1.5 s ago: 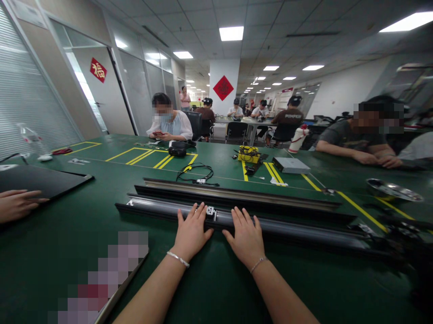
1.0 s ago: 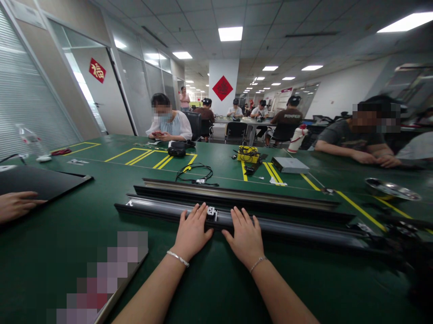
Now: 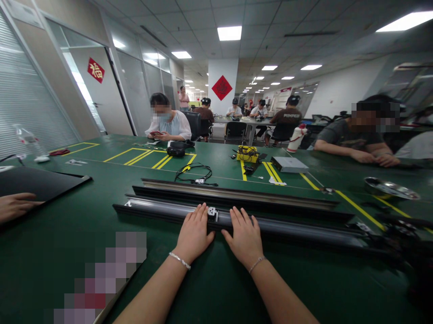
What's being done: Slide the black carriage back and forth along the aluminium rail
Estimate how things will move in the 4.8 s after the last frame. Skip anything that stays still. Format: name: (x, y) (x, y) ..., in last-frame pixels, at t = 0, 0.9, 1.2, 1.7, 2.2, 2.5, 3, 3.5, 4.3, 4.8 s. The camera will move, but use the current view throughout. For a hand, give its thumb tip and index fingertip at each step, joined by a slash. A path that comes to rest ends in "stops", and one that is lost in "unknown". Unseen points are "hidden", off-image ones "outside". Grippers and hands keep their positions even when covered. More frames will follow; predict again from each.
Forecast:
black carriage: (212, 213) (215, 213) (219, 214) (219, 215) (219, 214) (220, 214) (223, 215) stops
left hand: (211, 231)/(209, 208) (214, 230)/(212, 208) (217, 231)/(216, 209) (218, 231)/(216, 209) (218, 231)/(216, 209) (219, 230)/(216, 209) (222, 231)/(218, 209) stops
right hand: (225, 229)/(231, 210) (226, 228)/(231, 210) (226, 229)/(230, 211) (226, 229)/(230, 211) (243, 220)/(241, 211) (242, 221)/(240, 211) (242, 221)/(241, 210) (241, 221)/(240, 210) (250, 234)/(246, 216) (250, 236)/(245, 218)

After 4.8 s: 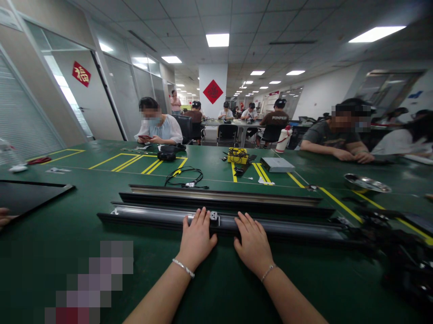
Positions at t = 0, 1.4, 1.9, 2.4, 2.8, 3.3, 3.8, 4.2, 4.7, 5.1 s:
black carriage: (214, 218) (218, 218) (218, 218) (220, 218) (222, 219) (224, 219) (224, 219) (224, 220) stops
left hand: (213, 233)/(210, 212) (217, 234)/(213, 213) (218, 234)/(215, 213) (220, 235)/(217, 213) (221, 236)/(217, 213) (223, 236)/(219, 213) (221, 237)/(218, 214) (220, 236)/(220, 215) (222, 236)/(220, 214) (225, 237)/(222, 215)
right hand: (239, 236)/(235, 219) (239, 237)/(235, 219) (239, 238)/(235, 219) (239, 238)/(235, 218) (239, 238)/(235, 218) (239, 238)/(235, 219) (242, 235)/(236, 218) (247, 225)/(247, 214) stops

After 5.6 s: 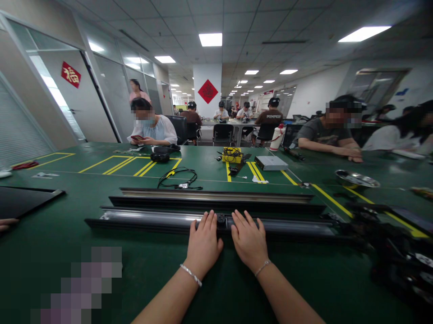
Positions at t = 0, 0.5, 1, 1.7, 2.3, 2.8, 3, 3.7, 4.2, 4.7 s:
right hand: (235, 226)/(232, 214) (232, 227)/(231, 215) (231, 227)/(231, 215) (241, 222)/(240, 213) (241, 223)/(239, 213) (232, 228)/(230, 215) (228, 232)/(230, 215) stops

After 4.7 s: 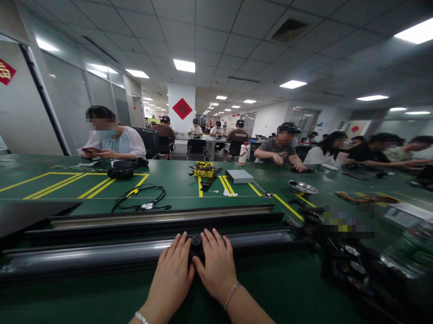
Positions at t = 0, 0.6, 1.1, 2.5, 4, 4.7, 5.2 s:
black carriage: (196, 243) (195, 243) (196, 243) (198, 242) (202, 241) (202, 242) (205, 242)
left hand: (187, 261)/(191, 241) (186, 262)/(191, 240) (189, 260)/(192, 237) (195, 259)/(194, 236) (198, 258)/(199, 238) (197, 258)/(199, 243) (198, 258)/(201, 242)
right hand: (194, 255)/(200, 234) (194, 255)/(199, 234) (205, 258)/(202, 237) (205, 259)/(203, 237) (208, 258)/(204, 232) stops

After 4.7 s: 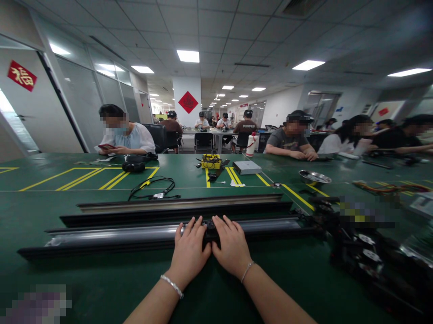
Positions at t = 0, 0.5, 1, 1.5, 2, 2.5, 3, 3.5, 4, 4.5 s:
black carriage: (210, 228) (213, 228) (215, 226) (217, 225) stops
right hand: (216, 242)/(213, 219) (217, 241)/(215, 219) (215, 235)/(216, 219) (216, 229)/(217, 219) (215, 226)/(218, 219) (216, 227)/(218, 219) stops

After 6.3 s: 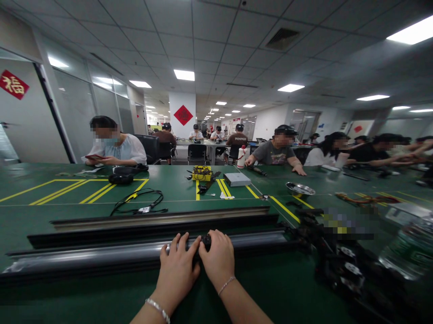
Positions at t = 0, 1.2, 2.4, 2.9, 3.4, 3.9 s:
black carriage: (207, 240) (209, 239) (213, 238) (215, 238) stops
right hand: (205, 241)/(207, 233) (208, 241)/(209, 234) (212, 241)/(213, 232) (214, 240)/(214, 233) stops

